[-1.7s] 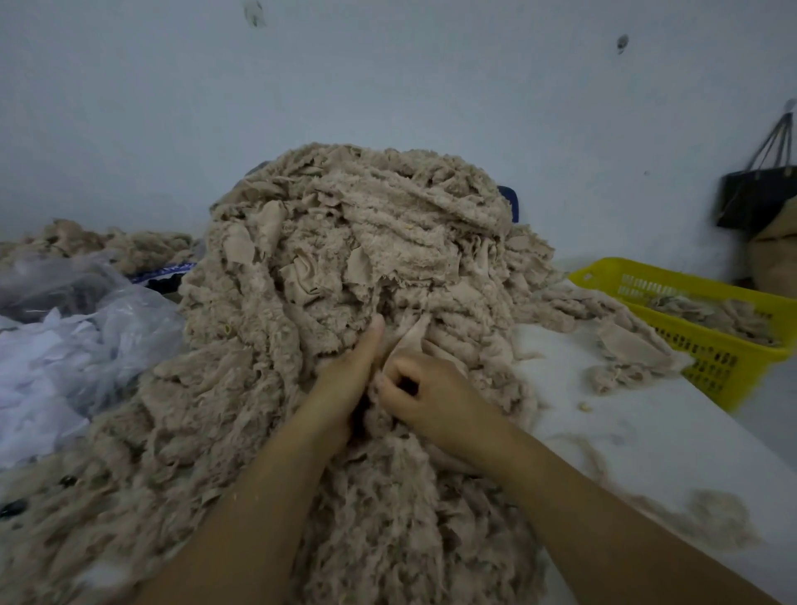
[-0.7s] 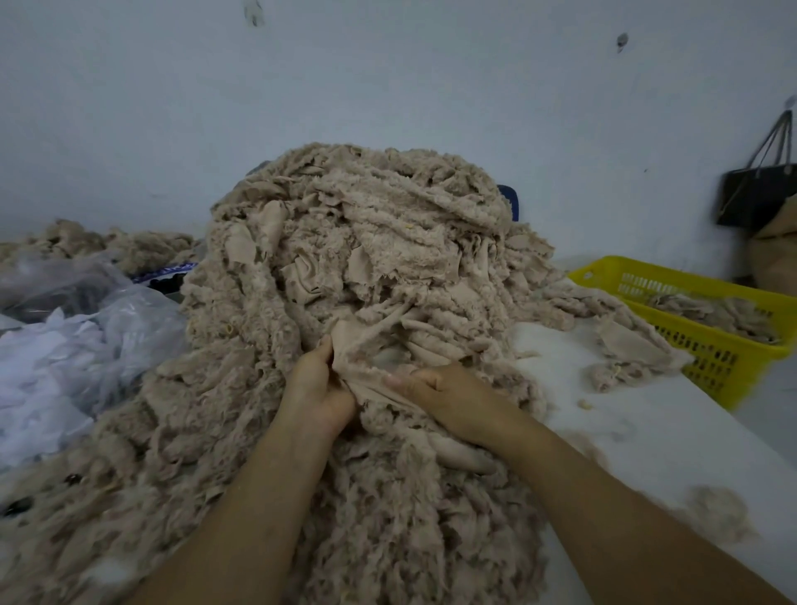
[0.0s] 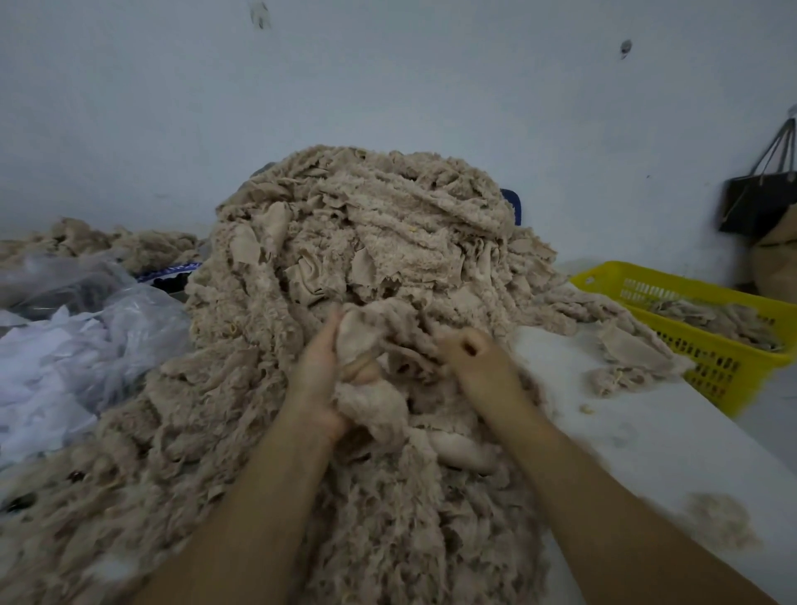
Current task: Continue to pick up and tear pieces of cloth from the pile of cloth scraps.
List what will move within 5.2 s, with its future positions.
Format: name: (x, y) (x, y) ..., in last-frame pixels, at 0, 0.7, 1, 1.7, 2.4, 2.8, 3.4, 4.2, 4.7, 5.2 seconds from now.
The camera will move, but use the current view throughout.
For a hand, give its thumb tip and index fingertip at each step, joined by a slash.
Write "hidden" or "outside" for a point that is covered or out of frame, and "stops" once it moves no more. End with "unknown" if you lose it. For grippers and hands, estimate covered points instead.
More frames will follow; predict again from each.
beige frayed cloth scrap: (376, 355) (395, 352) (421, 345) (389, 359) (380, 369) (400, 363) (373, 365) (364, 362) (388, 332) (500, 302)
left hand: (341, 302)/(363, 329) (354, 294)/(384, 322) (427, 358)/(423, 361) (349, 323)/(347, 341) (385, 328)/(411, 339) (384, 318)/(424, 339) (355, 318)/(391, 327) (330, 302)/(373, 309) (341, 313)/(356, 300) (393, 330)/(419, 309)
right hand: (437, 331)/(440, 351) (477, 334)/(484, 360) (451, 336)/(458, 363) (488, 337)/(489, 364) (421, 345)/(415, 309) (447, 335)/(434, 325) (389, 379)/(396, 367) (442, 316)/(422, 331) (444, 309)/(422, 329) (503, 292)/(473, 303)

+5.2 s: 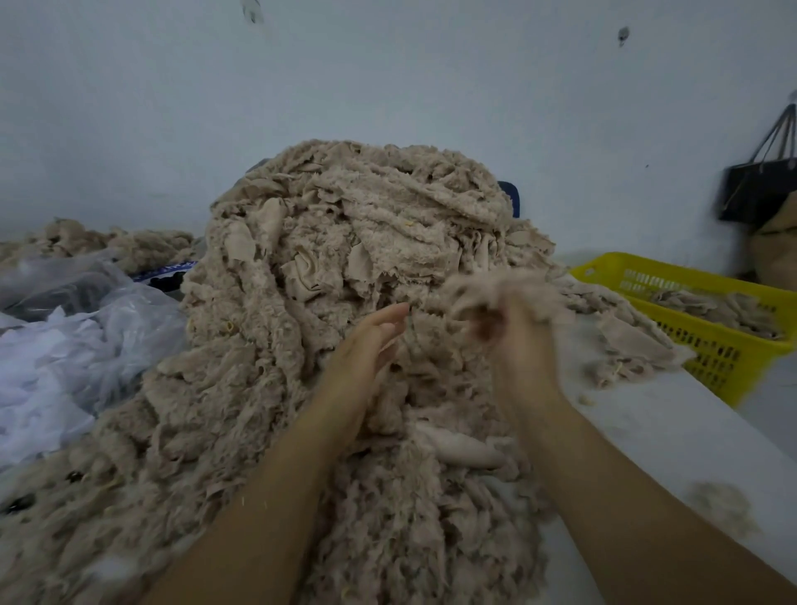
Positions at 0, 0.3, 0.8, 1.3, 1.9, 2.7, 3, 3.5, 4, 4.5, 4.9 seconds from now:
beige frayed cloth scrap: (498, 294) (651, 322) hidden hidden hidden hidden hidden hidden hidden hidden hidden
beige fuzzy cloth scrap: hidden hidden (350, 374) (382, 363) (428, 325) (457, 348) (426, 371) (359, 360) (386, 349) (387, 353) (497, 300)
left hand: (390, 325)/(416, 304) (419, 390)/(410, 372) (326, 321)/(334, 318) (379, 323)/(398, 323) (352, 348)/(366, 346) (419, 345)/(427, 345) (411, 347)/(419, 364) (342, 313)/(349, 323) (338, 291)/(377, 303) (370, 313)/(385, 312) (436, 340)/(450, 333)
right hand: (501, 285)/(470, 296) (479, 312)/(467, 332) (425, 367)/(431, 377) (375, 372)/(379, 346) (498, 326)/(474, 322) (417, 356)/(424, 386) (399, 399)/(409, 416) (440, 319)/(432, 301) (463, 321)/(461, 317) (424, 316)/(419, 313) (522, 282)/(501, 284)

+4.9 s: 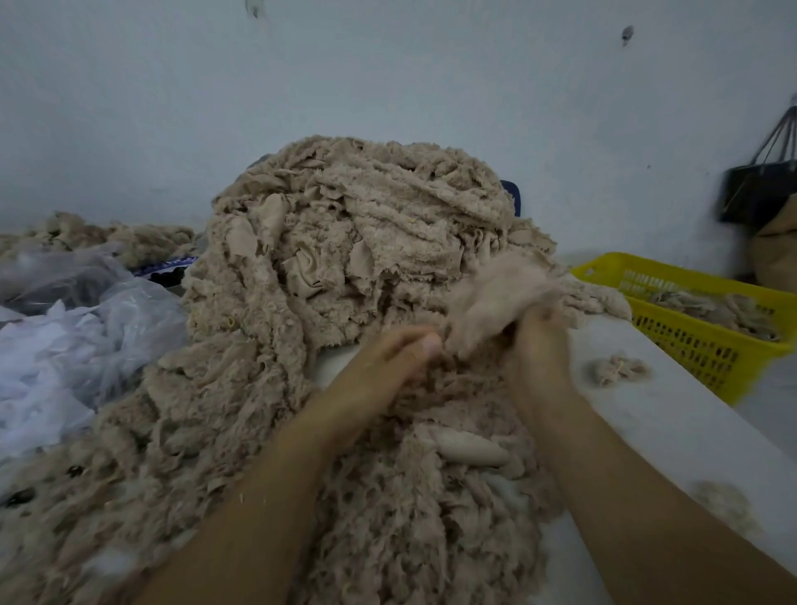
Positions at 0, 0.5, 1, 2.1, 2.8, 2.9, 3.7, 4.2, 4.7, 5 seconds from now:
beige knit cloth piece: (466, 445) (412, 362) (387, 354) (409, 363) (435, 359) (435, 370) (380, 374) (391, 363) (365, 363) (417, 321)
left hand: (438, 335)/(451, 330) (383, 323)/(388, 341) (340, 305)/(359, 312) (375, 313)/(384, 333) (399, 312)/(398, 294) (442, 339)/(435, 313) (374, 303)/(398, 324) (350, 291)/(379, 301) (345, 292)/(358, 293) (420, 333)/(419, 333)
right hand: (524, 280)/(502, 281) (420, 320)/(413, 354) (456, 316)/(457, 331) (473, 308)/(492, 325) (447, 299)/(437, 324) (420, 311)/(409, 333) (399, 333)/(410, 368) (462, 345)/(475, 358) (420, 319)/(416, 320) (437, 310)/(431, 329)

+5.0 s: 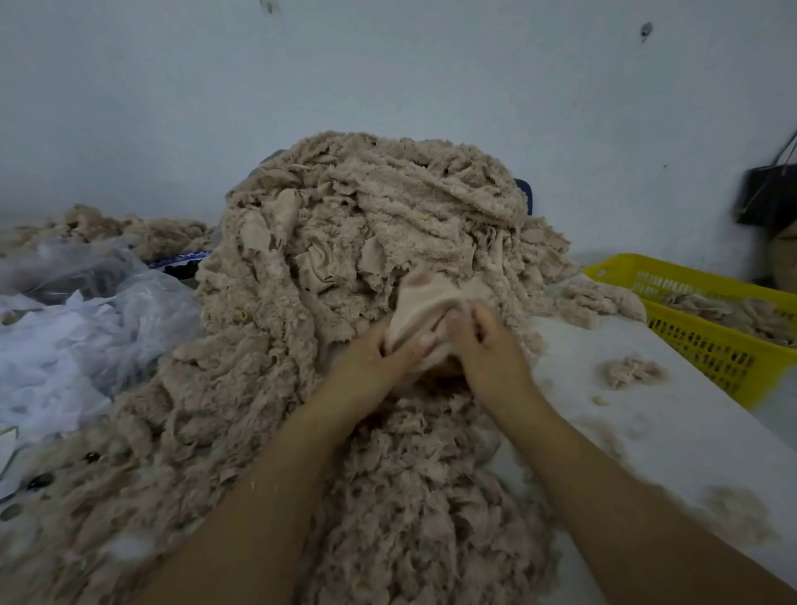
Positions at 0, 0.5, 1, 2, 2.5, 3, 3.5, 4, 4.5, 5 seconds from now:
beige knit cloth piece: (430, 318) (462, 307) (535, 273) (595, 307) stops
beige ragged cloth piece: hidden hidden hidden (404, 328) (421, 342) (433, 351) (448, 363) (393, 342) (407, 331) (415, 332)
left hand: (433, 330)/(431, 329) (359, 319)/(376, 315) (437, 345)/(438, 307) (340, 329)/(345, 328) (342, 310)/(363, 319) (410, 315)/(430, 324) (464, 345)/(447, 361) (343, 287)/(361, 297) (413, 310)/(422, 302) (381, 304)/(406, 307)
right hand: (450, 307)/(444, 326) (554, 292)/(537, 307) (567, 266)/(535, 271) (472, 331)/(470, 321) (500, 330)/(481, 316) (477, 348)/(463, 339) (461, 340)/(455, 326) (493, 351)/(490, 338) (435, 318)/(438, 352) (448, 328)/(465, 352)

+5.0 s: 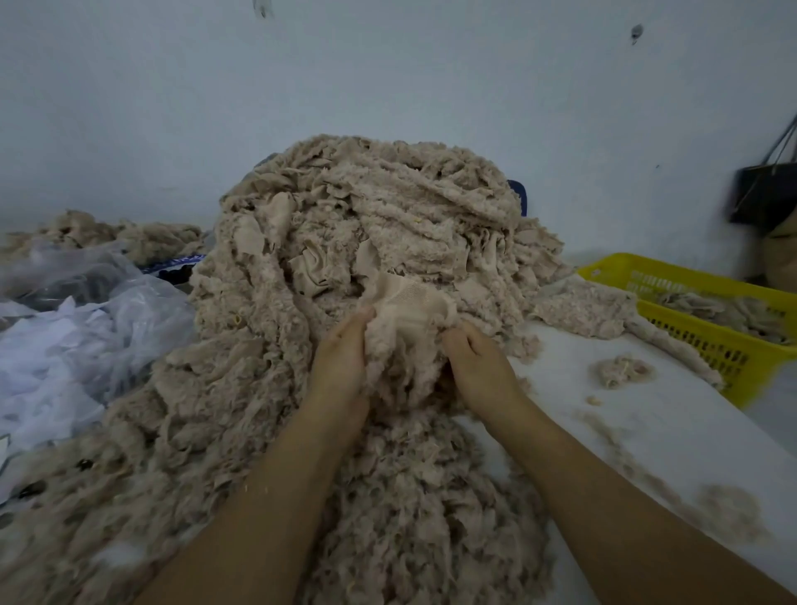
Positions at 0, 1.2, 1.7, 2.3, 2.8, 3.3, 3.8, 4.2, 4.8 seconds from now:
beige ragged cloth piece: (408, 334) (445, 360) (453, 360) (380, 373) (503, 322) (449, 341) (446, 340) (637, 305) hidden
left hand: (375, 307)/(399, 309) (270, 299)/(299, 306) (376, 325)/(362, 361) (345, 291)/(371, 313) (305, 283)/(314, 307) (428, 333)/(435, 325) (384, 342)/(384, 311) (388, 348)/(382, 319) (351, 330)/(343, 361)
right hand: (441, 329)/(458, 354) (570, 331)/(552, 325) (550, 304)/(532, 308) (428, 323)/(428, 343) (525, 303)/(512, 336) (457, 297)/(446, 355) (451, 310)/(436, 314) (524, 314)/(507, 316) (528, 301)/(520, 322)

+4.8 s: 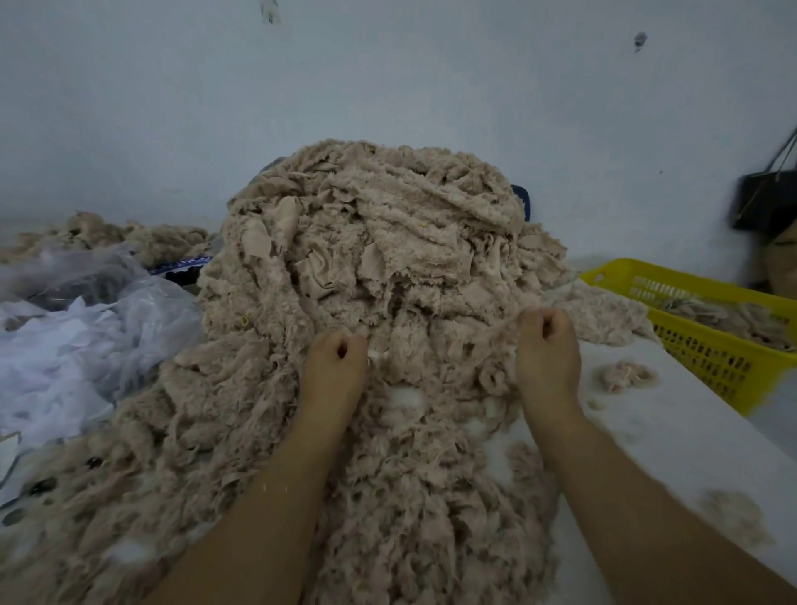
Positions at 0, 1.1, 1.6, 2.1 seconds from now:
small beige cloth shred: (479, 349) (433, 355) (440, 338) (422, 351)
left hand: (356, 333)/(349, 363) (422, 347)/(432, 344) (419, 334)/(431, 361) (400, 318)/(402, 324)
right hand: (532, 305)/(524, 327) (426, 333)/(447, 363) (448, 335)/(466, 351) (436, 334)/(445, 366)

